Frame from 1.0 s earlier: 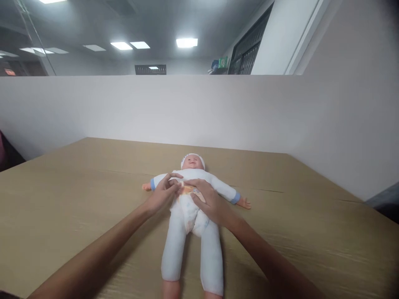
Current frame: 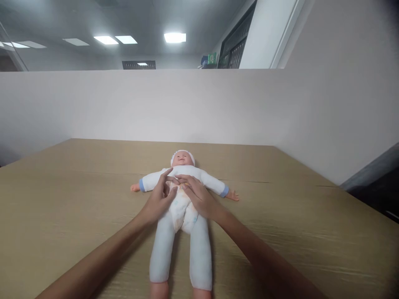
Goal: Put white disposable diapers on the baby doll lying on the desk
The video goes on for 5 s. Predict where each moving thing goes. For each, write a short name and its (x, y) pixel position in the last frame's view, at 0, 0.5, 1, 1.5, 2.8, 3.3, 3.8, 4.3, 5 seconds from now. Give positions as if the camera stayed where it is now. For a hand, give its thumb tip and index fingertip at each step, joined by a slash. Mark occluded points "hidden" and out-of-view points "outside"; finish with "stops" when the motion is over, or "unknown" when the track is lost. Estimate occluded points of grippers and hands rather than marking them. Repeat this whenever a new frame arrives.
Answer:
left hand: (177, 186)/(173, 169) (171, 200)/(172, 201) (172, 235)/(165, 235) (175, 227)/(170, 229) (175, 225)/(165, 232) (177, 223)/(166, 230) (174, 220)/(166, 217) (177, 221)/(165, 229) (175, 224)/(169, 220)
right hand: (183, 185)/(176, 178) (191, 197)/(187, 197) (203, 240)/(198, 239) (189, 233)/(189, 232) (191, 226)/(196, 224) (192, 223)/(195, 221) (192, 226)/(197, 221) stops

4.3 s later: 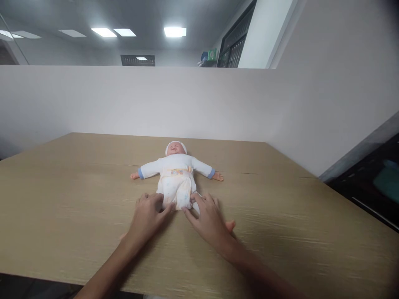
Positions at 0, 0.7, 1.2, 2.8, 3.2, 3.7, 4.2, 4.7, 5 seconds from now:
left hand: (172, 203)/(162, 210) (170, 205)/(165, 203) (169, 199)/(162, 202) (170, 199)/(169, 199) (168, 195)/(171, 191) (163, 185)/(166, 195) (161, 185)/(164, 195) (163, 189)/(163, 194) (163, 190)/(165, 192)
right hand: (186, 207)/(190, 204) (186, 208)/(189, 205) (189, 208)/(191, 205) (183, 198)/(184, 197) (184, 196)/(185, 197) (186, 191)/(185, 197) (187, 187)/(187, 194) (187, 191)/(192, 199) (190, 192)/(192, 199)

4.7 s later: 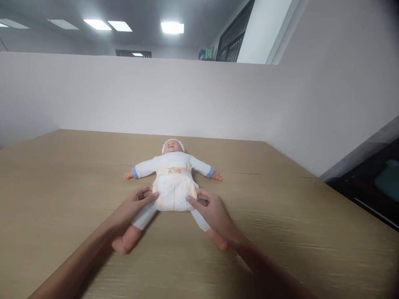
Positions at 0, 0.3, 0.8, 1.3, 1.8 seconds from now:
left hand: (159, 193)/(160, 198) (159, 194)/(161, 196) (159, 195)/(158, 197) (150, 175)/(146, 164) (152, 167)/(154, 162)
right hand: (187, 195)/(192, 203) (190, 195)/(192, 203) (191, 197)/(195, 199) (202, 178)/(202, 166) (195, 164)/(192, 160)

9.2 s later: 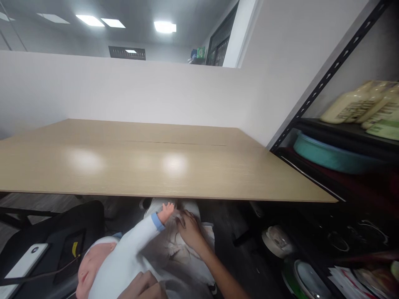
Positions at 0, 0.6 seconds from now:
baby doll in white outfit: (137, 287) (131, 298)
left hand: (190, 221)/(194, 216) (184, 210)/(187, 209)
right hand: (179, 218)/(174, 210) (169, 219)/(171, 204)

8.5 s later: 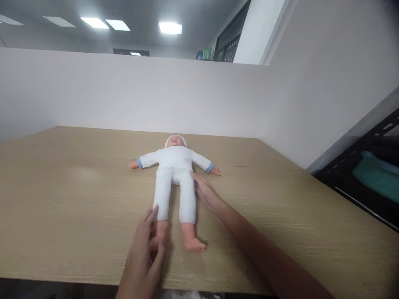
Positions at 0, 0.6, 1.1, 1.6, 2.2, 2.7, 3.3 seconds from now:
white disposable diaper: (184, 295) (184, 295) outside outside (198, 265) (187, 212) (184, 210)

